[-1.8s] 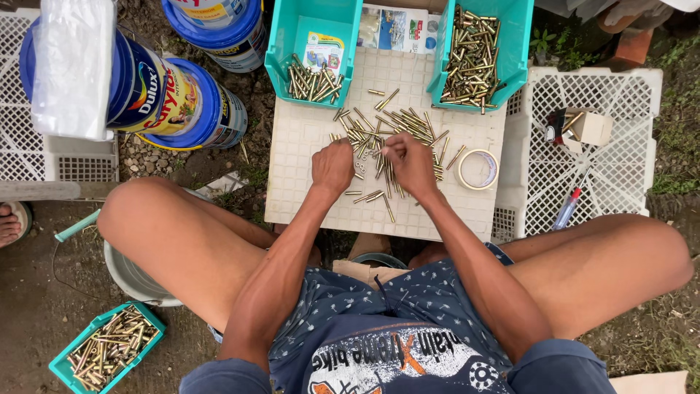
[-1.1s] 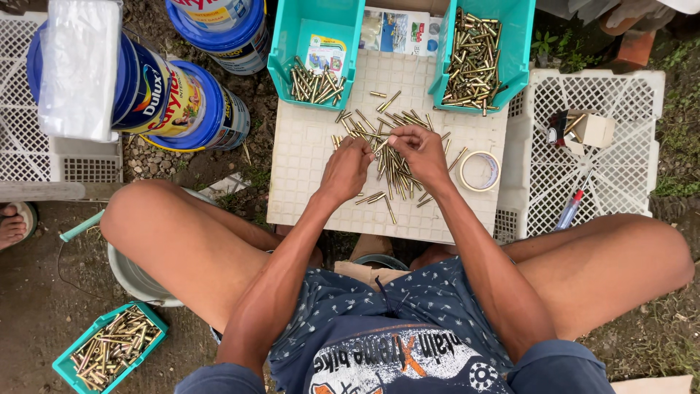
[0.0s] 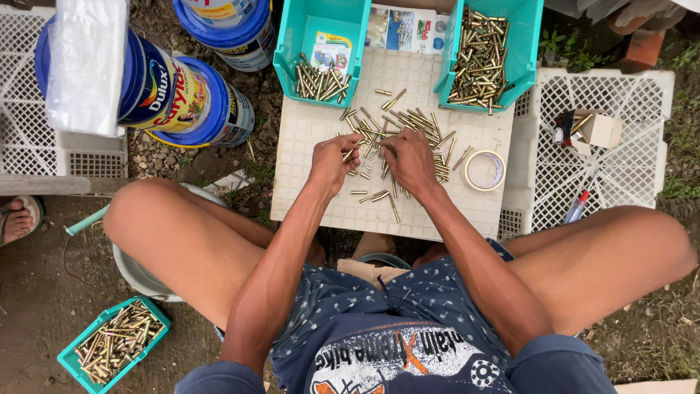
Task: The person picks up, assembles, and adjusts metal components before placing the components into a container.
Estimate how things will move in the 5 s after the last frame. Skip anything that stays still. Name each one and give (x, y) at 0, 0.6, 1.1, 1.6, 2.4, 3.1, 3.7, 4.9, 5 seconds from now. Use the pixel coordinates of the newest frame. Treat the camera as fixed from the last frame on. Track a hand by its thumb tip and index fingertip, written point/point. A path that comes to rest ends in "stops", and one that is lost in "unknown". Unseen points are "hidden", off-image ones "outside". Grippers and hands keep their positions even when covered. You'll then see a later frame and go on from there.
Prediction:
right hand: (385, 152)/(380, 146) (380, 151)/(379, 149) (388, 162)/(384, 158) (366, 183)/(358, 176) (370, 151)/(370, 141) (372, 149)/(366, 137) (374, 147)/(376, 106) (369, 175)/(370, 171) (366, 175)/(367, 169)

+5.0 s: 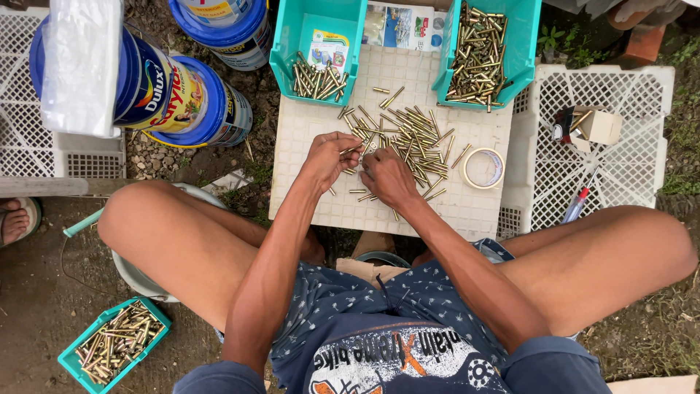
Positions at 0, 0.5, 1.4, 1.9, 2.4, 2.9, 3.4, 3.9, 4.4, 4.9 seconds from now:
brass-colored anchor bolt: (351, 151) (349, 143) (366, 148) (383, 147) (387, 150) (382, 149) (382, 151) (382, 147) (379, 150) (385, 148)
left hand: (361, 141)/(359, 142) (362, 143)/(360, 143) (371, 146)/(367, 150) (375, 140)/(382, 148) (382, 139)/(378, 158) (373, 130)/(363, 161) (378, 137)/(365, 160) (376, 133)/(365, 157) (375, 131)/(362, 159) (380, 142)/(375, 160)
right hand: (365, 173)/(366, 168) (369, 145)/(369, 132) (372, 149)/(371, 139) (400, 139)/(390, 134) (402, 134)/(400, 171) (387, 155)/(395, 151) (395, 144)/(400, 163) (400, 133)/(396, 167) (392, 147)/(402, 163) (402, 140)/(402, 164)

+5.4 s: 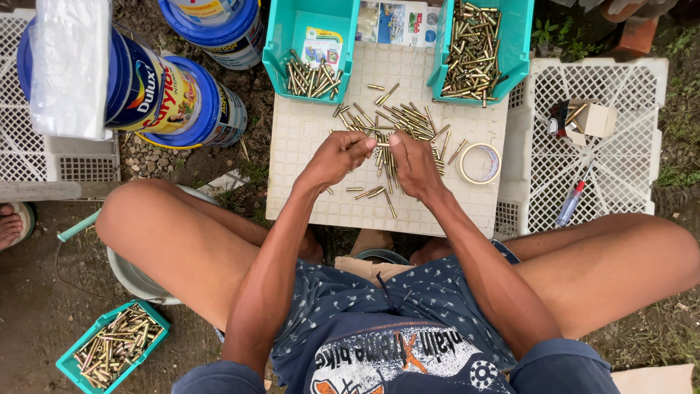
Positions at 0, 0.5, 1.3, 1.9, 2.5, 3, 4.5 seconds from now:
brass-colored anchor bolt: (382, 144) (382, 143) (326, 127) (318, 93) hidden hidden hidden
left hand: (375, 140)/(369, 158) (375, 145)/(378, 148) (332, 131)/(333, 125) (313, 91)/(310, 89) (330, 123)/(337, 121) (351, 156)/(353, 149) (318, 152)/(318, 154)
right hand: (398, 136)/(398, 157) (400, 131)/(400, 159) (394, 128)/(387, 157) (391, 139)/(387, 163) (385, 144)/(387, 162) (385, 156)/(381, 152) (362, 155)/(351, 141)

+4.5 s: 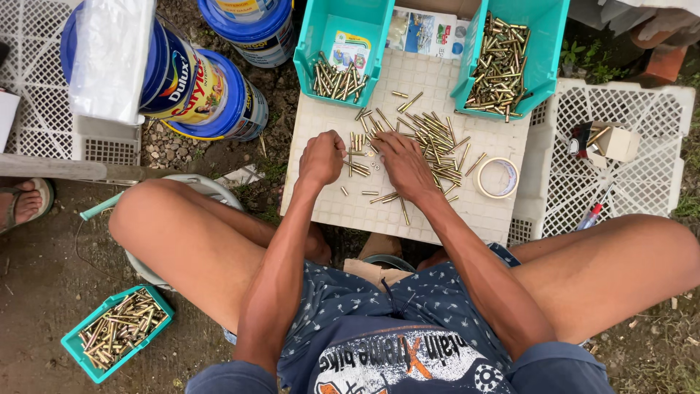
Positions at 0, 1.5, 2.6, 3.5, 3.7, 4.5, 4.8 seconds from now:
left hand: (341, 153)/(340, 154) (344, 140)/(349, 142) (344, 140)/(347, 139) (350, 142)/(353, 143) (350, 143)/(353, 144) (365, 138)/(367, 141) (365, 141)/(366, 144)
right hand: (383, 159)/(373, 144) (382, 155)/(380, 148) (375, 159)/(372, 152) (387, 147)/(381, 140) (383, 149)/(377, 142) (387, 164)/(384, 157) (385, 164)/(384, 159)

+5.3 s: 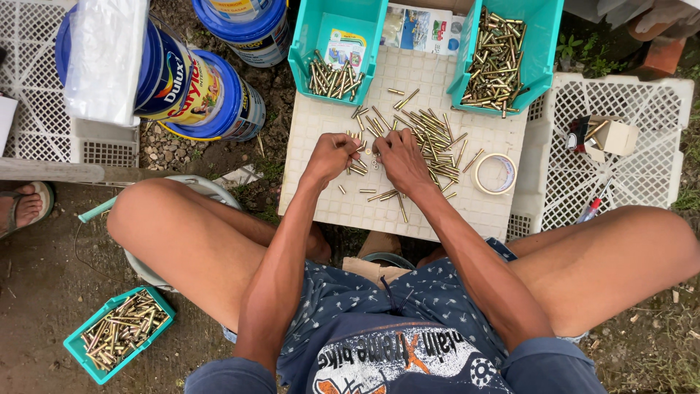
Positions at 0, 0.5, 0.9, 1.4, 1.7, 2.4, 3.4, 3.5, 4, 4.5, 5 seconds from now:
brass-colored anchor bolt: (352, 147) (355, 151) (362, 150) (368, 147) (370, 148) (382, 147) (382, 150) (381, 150) (379, 148) (392, 146) (394, 145)
small metal nut: hidden hidden (375, 147) (373, 147) (375, 148) (389, 146) (389, 151) (388, 150) (393, 147) hidden hidden
left hand: (358, 143)/(361, 151) (357, 143)/(359, 152) (364, 142)/(366, 150) (369, 147)/(371, 153) (374, 146)/(374, 150) (384, 146)/(384, 150) (384, 151)/(382, 155) (383, 152)/(382, 155) (379, 137)/(386, 141) (382, 135)/(384, 148) (385, 128)/(379, 154)
right hand: (378, 160)/(380, 153) (378, 160)/(380, 156) (375, 150)/(378, 144) (374, 151)/(375, 145) (374, 152)/(376, 145) (389, 148)/(388, 140) (388, 154)/(389, 146) (388, 154)/(388, 146) (395, 146)/(395, 145) (411, 141)/(413, 146) (415, 136)/(408, 173)

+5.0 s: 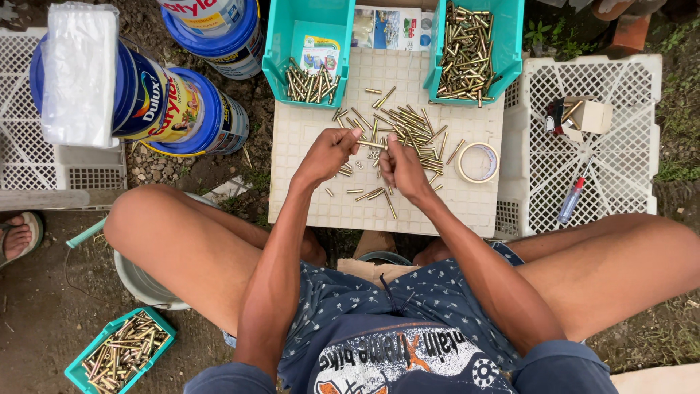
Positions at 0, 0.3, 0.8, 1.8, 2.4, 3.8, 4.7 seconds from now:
left hand: (362, 129)/(359, 154) (366, 133)/(357, 156) (366, 127)/(357, 153) (366, 131)/(358, 153) (372, 132)/(365, 158) (368, 152)/(371, 145) (368, 146)/(375, 143)
right hand: (391, 134)/(389, 171) (384, 149)/(391, 166) (394, 133)/(393, 159) (380, 151)/(390, 153) (381, 148)/(390, 162) (389, 135)/(395, 159) (385, 140)/(398, 157)

